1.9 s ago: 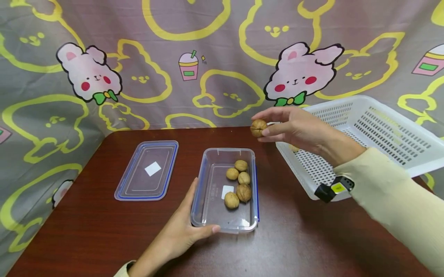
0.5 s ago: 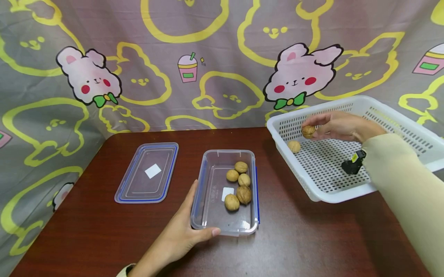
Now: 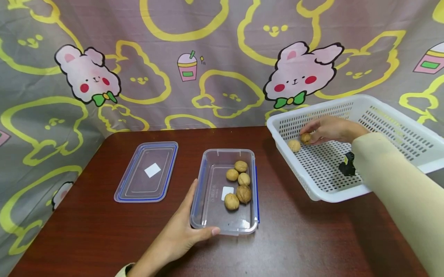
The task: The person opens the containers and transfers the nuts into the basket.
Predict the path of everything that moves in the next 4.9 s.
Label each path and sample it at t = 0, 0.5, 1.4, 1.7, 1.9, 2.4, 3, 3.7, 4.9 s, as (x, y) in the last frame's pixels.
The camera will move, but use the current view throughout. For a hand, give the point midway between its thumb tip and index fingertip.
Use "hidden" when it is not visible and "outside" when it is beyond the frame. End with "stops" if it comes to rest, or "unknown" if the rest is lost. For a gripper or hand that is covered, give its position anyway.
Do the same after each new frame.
tan walnut: (232, 202) (232, 202) (232, 202) (232, 202) (232, 202) (232, 202) (232, 202) (226, 200) (210, 205)
right hand: (304, 138) (303, 142) (306, 124) (293, 122) (280, 127) (246, 165) (227, 190) (219, 196) (210, 204)

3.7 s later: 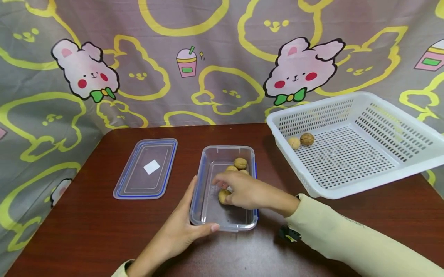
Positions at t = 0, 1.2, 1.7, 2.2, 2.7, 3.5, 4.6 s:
tan walnut: (225, 197) (210, 202) (210, 202) (212, 196) (228, 173) (301, 106) (317, 123)
right hand: (218, 193) (210, 201) (210, 202) (211, 198) (227, 174) (300, 103) (314, 121)

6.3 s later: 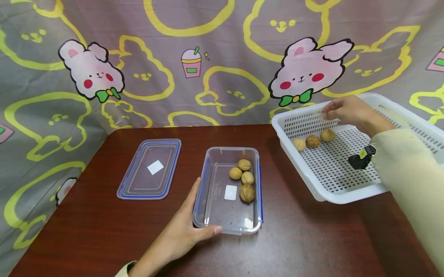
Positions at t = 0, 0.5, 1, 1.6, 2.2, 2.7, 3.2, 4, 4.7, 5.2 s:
small golden walnut: (236, 174) (236, 174) (236, 174) (236, 174) (236, 174) (229, 173) (222, 175) (215, 177) (214, 175) (215, 172)
right hand: (325, 114) (303, 104) (278, 122) (246, 152) (231, 158) (226, 161) (221, 168) (218, 174) (211, 176) (212, 174)

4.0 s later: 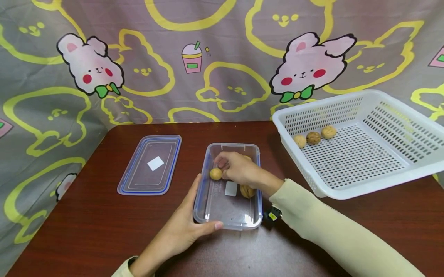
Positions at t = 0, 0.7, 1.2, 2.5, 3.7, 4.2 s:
small golden walnut: (216, 174) (214, 172) (216, 169) (298, 111) (318, 145) (314, 150)
right hand: (219, 171) (212, 172) (213, 170) (299, 106) (315, 144) (311, 149)

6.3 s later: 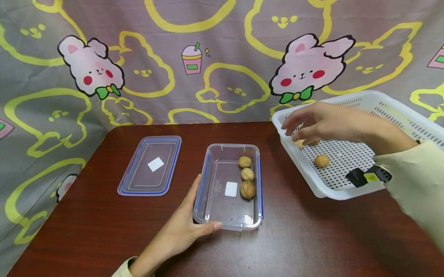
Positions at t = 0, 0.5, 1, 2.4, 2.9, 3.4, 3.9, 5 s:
large brown walnut: (248, 190) (248, 190) (248, 190) (227, 190) (219, 187) (213, 185) stops
right hand: (287, 134) (256, 149) (227, 165) (223, 182) (220, 180) (215, 180) (215, 184) (211, 185)

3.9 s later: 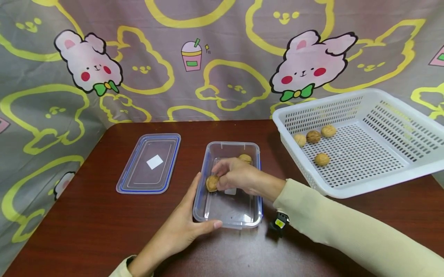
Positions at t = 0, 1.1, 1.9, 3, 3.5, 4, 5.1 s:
large brown walnut: (213, 183) (212, 183) (255, 142) (329, 117) (332, 131) (333, 144) (332, 148)
right hand: (214, 182) (211, 183) (252, 139) (330, 113) (333, 128) (330, 142) (333, 136)

